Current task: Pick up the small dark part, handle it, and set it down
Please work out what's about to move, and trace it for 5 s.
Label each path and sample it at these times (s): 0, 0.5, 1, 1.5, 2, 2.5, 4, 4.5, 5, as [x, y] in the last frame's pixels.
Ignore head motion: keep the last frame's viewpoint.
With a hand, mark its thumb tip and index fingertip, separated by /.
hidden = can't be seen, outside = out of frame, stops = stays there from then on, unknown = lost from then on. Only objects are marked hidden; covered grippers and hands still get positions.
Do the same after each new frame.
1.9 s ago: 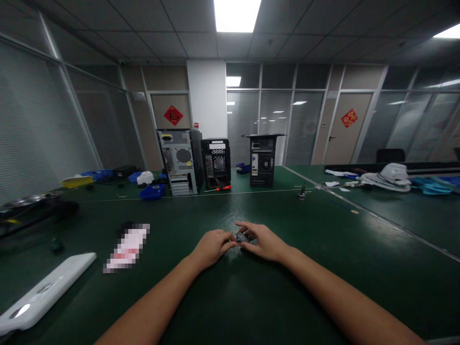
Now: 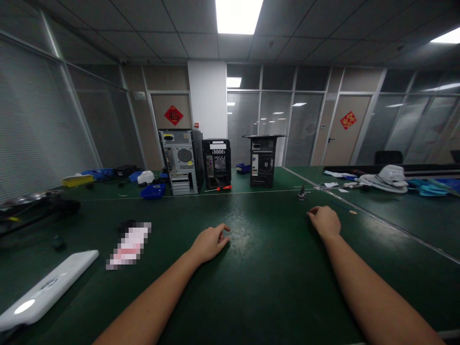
small dark metal part: [311, 215] [310, 213] [309, 214] [309, 214] [310, 214] [305, 213] [243, 238] [249, 231] [304, 214]
left hand: [229, 240]/[229, 233] [228, 240]/[229, 234] [228, 240]/[230, 234] [228, 240]/[230, 235] [229, 240]/[229, 235] [229, 240]/[230, 236] [239, 246]/[235, 248] [239, 247]/[238, 245] [233, 245]/[234, 245]
right hand: [309, 213]/[311, 214] [308, 209]/[308, 208] [306, 209]/[308, 210] [306, 210]/[308, 211] [306, 210]/[310, 214] [303, 216]/[301, 210] [245, 245]/[236, 229] [251, 238]/[242, 223] [302, 216]/[302, 212]

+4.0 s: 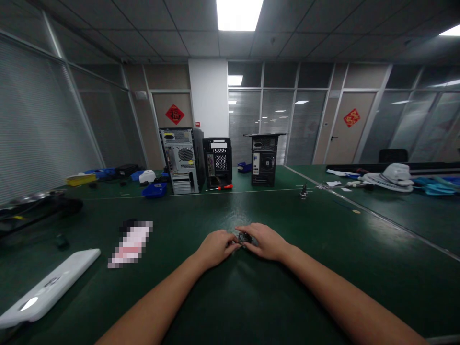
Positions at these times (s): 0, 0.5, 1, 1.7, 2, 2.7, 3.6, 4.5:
small dark metal part: [243, 238] [250, 230] [306, 213] [307, 213] [305, 214] [303, 215] stops
right hand: [245, 245]/[236, 229] [252, 238]/[243, 222] [303, 215]/[303, 212] [305, 210]/[307, 210] [305, 209]/[306, 208] [304, 210]/[304, 208] stops

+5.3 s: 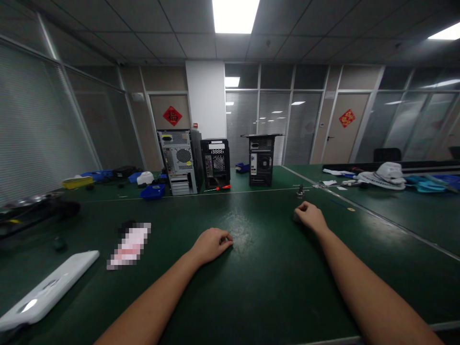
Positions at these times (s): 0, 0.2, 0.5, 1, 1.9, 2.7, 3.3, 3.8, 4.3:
small dark metal part: [297, 215] [296, 215] [297, 214] [302, 211] [307, 212] [254, 225] [240, 233] [239, 235] [244, 237]
right hand: [297, 211]/[298, 211] [296, 211]/[298, 212] [295, 211]/[295, 210] [300, 212]/[300, 206] [305, 209]/[308, 209] [253, 229]/[248, 219] [243, 241]/[235, 227] [239, 243]/[231, 231] [241, 245]/[235, 238]

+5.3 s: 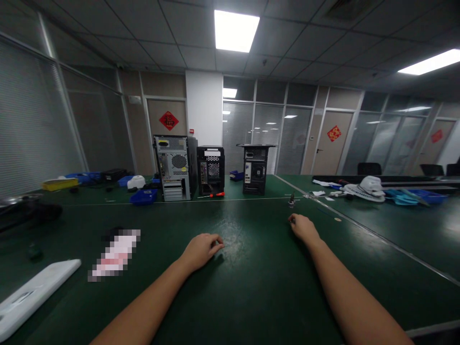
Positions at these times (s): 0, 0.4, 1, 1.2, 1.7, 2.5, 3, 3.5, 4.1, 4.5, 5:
small dark metal part: [292, 221] [293, 222] [293, 223] [293, 224] [293, 225] [293, 223] [290, 222] [298, 221] [298, 219] [299, 219] [239, 238]
right hand: [292, 223]/[290, 221] [294, 217]/[293, 215] [294, 218]/[292, 216] [294, 219]/[292, 218] [294, 222]/[292, 220] [290, 221]/[288, 219] [289, 227]/[289, 215] [295, 224]/[296, 219] [296, 221]/[297, 217] [297, 218]/[296, 214] [242, 246]/[233, 226]

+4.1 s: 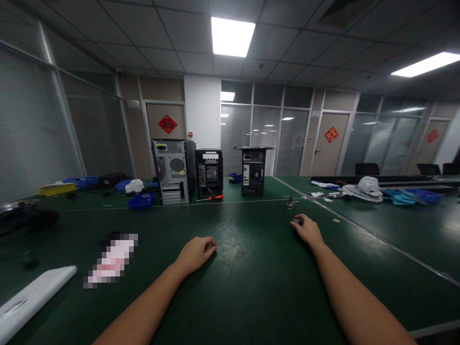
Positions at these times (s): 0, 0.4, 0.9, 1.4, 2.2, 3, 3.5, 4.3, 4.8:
small dark metal part: [296, 220] [297, 221] [237, 241] [233, 243] [232, 244] [294, 221] [297, 217] [297, 222] [295, 222]
left hand: [215, 248]/[215, 249] [216, 249]/[216, 249] [226, 249]/[226, 251] [226, 246]/[225, 252] [230, 250]/[222, 260] [218, 246]/[212, 255] stops
right hand: [294, 222]/[295, 219] [295, 219]/[294, 215] [239, 249]/[230, 229] [235, 250]/[225, 234] [231, 251]/[227, 246] [294, 223]/[291, 219] [297, 214]/[294, 210] [298, 218]/[295, 217] [296, 219]/[293, 217]

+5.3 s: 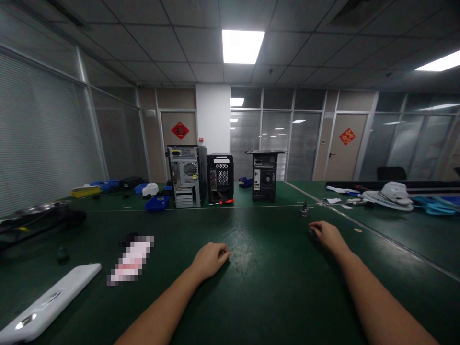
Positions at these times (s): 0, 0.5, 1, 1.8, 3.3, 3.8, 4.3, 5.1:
small dark metal part: [312, 231] [312, 232] [276, 233] [246, 246] [313, 231] [316, 229] [317, 227] [314, 229]
left hand: [230, 254]/[227, 258] [230, 254]/[227, 258] [235, 255]/[234, 257] [239, 258]/[237, 261] [239, 259]/[231, 266] stops
right hand: [312, 228]/[309, 227] [309, 232]/[309, 228] [277, 238]/[269, 226] [248, 251]/[238, 241] [312, 234]/[310, 231] [316, 231]/[313, 228] [317, 226]/[314, 223] [315, 225]/[313, 224]

